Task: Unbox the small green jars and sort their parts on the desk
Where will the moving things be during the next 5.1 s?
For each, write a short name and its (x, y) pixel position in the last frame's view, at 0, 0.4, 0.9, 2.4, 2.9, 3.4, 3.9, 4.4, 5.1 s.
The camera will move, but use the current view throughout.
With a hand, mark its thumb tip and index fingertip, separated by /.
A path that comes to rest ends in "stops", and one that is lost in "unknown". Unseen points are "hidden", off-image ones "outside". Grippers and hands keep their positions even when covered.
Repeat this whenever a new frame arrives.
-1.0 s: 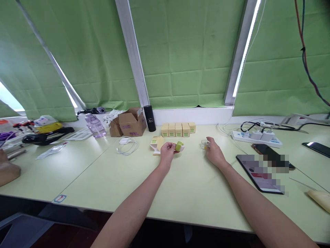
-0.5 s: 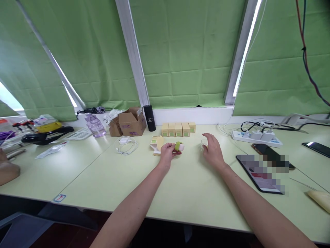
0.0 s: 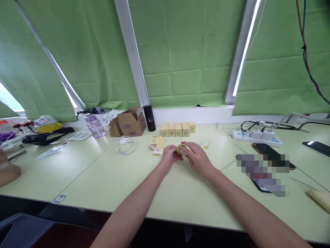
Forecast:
green plastic jar body: (179, 149) (181, 149) (184, 148) (185, 152) (185, 152) (184, 152) (185, 151) (183, 149) (183, 148)
left hand: (179, 149)/(178, 150) (180, 147)/(178, 146) (179, 145)/(179, 143) (185, 148)/(185, 144) (184, 147)/(186, 145) (183, 147)/(185, 146) (184, 148)/(185, 145) (185, 154)/(185, 144) (186, 152)/(184, 144)
right hand: (189, 153)/(178, 147) (189, 152)/(182, 144) (187, 150)/(186, 146) (189, 152)/(185, 146) (189, 151)/(185, 147) (188, 150)/(185, 148) (189, 150)/(186, 146) stops

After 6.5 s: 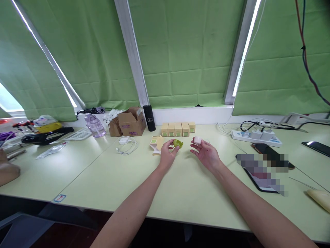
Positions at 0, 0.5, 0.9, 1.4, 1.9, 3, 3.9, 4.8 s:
green plastic jar body: (178, 143) (178, 143) (178, 143) (178, 143) (177, 143) (177, 142) (185, 146) (186, 146)
left hand: (178, 146)/(175, 140) (178, 146)/(176, 140) (179, 146)/(176, 140) (178, 146)/(176, 140) (178, 146)/(175, 140) (179, 147)/(175, 139) (185, 148)/(187, 147) (182, 146)/(180, 142)
right hand: (201, 139)/(196, 140) (197, 141)/(197, 139) (195, 143)/(196, 138) (195, 141)/(198, 133) (195, 143)/(190, 135) (187, 151)/(186, 144) stops

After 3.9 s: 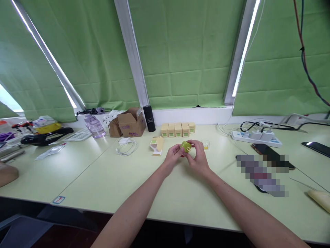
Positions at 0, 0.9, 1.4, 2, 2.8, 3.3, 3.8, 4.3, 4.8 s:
left hand: (185, 148)/(187, 147) (182, 147)/(180, 143) (181, 150)/(182, 143) (183, 149)/(184, 146) (182, 149)/(183, 148) (183, 149)/(183, 150) (184, 150)/(183, 146) (184, 153)/(183, 142) (183, 153)/(184, 145)

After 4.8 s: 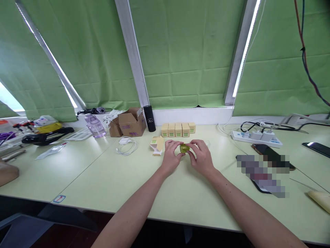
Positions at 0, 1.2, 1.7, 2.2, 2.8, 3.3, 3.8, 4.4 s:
green plastic jar body: (184, 148) (186, 150) (186, 150) (185, 149) (185, 149) (185, 149) (181, 146) (172, 141)
left hand: (183, 153)/(184, 145) (185, 154)/(188, 146) (185, 153)/(187, 145) (184, 153)/(187, 145) (184, 153)/(186, 145) (184, 153)/(186, 145) (180, 151)/(181, 143) (173, 145)/(169, 137)
right hand: (190, 151)/(185, 145) (191, 149)/(188, 152) (191, 149)/(188, 153) (190, 150)/(188, 153) (190, 149)/(188, 153) (190, 149)/(188, 153) (189, 150)/(187, 154) (187, 145)/(184, 147)

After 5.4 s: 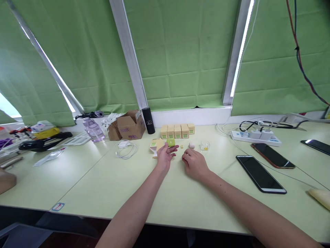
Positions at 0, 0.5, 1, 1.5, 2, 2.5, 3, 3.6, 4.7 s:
small tan box with green label: (185, 131) (185, 131) (185, 131) (185, 131) (185, 131) (187, 131) (188, 130) (184, 151) (183, 153)
left hand: (168, 141)/(172, 145) (175, 144)/(174, 145) (172, 147)/(173, 148) (171, 147)/(171, 145) (184, 139)/(184, 129) (183, 139)/(185, 132) (184, 134)/(188, 129) (180, 151)/(180, 146) (174, 152)/(175, 147)
right hand: (186, 159)/(184, 161) (187, 161)/(185, 163) (188, 160)/(185, 163) (188, 160)/(186, 163) (187, 160)/(186, 162) (187, 160)/(185, 162) (187, 160)/(185, 161) (195, 156)/(193, 157) (192, 159)/(189, 161)

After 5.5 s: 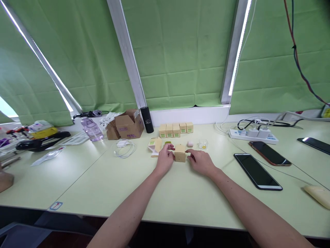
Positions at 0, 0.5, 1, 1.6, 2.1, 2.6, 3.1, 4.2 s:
left hand: (172, 153)/(173, 147) (176, 158)/(175, 145) (181, 159)/(177, 148) (181, 156)/(180, 146) (180, 154)/(182, 148) (178, 154)/(181, 148) (178, 157)/(179, 145) (181, 159)/(182, 144)
right hand: (191, 157)/(186, 154) (192, 154)/(189, 152) (193, 153)/(189, 150) (188, 153)/(188, 146) (187, 155)/(188, 146) (188, 154)/(188, 147) (195, 148)/(191, 142) (192, 151)/(187, 147)

